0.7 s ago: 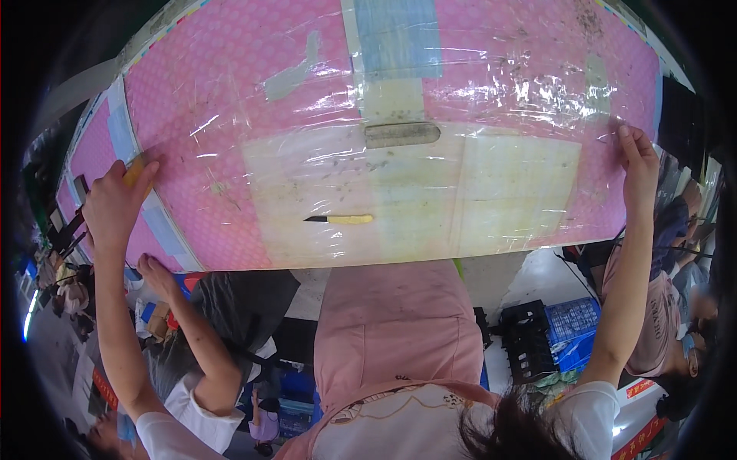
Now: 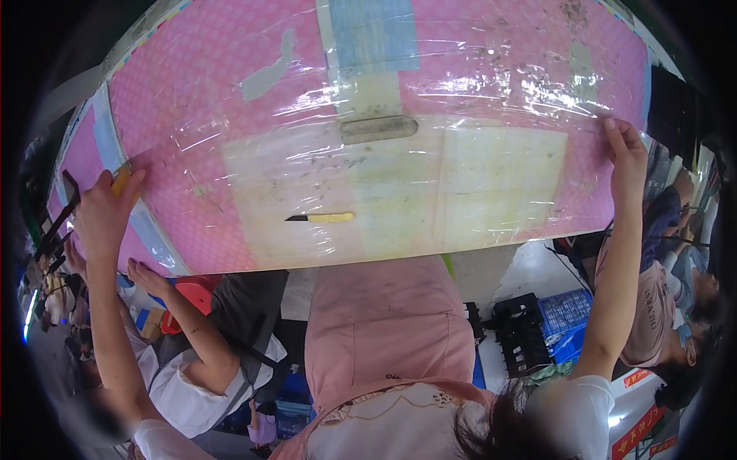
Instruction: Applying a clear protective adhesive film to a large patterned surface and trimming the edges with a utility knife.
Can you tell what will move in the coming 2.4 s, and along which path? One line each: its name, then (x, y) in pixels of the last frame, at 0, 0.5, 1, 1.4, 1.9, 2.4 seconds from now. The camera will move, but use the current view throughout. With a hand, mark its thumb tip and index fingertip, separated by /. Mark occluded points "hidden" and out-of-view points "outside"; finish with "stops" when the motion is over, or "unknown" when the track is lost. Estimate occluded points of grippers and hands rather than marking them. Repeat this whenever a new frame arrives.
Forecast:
clear adhesive film strip: (359, 112) (360, 110) (360, 110) (360, 109) (365, 99) (374, 107)
right hand: (611, 120)/(606, 119) (605, 116)/(602, 115) (606, 117)/(602, 115) (604, 114)/(602, 115) (592, 110)/(595, 112) (605, 113)/(642, 113)

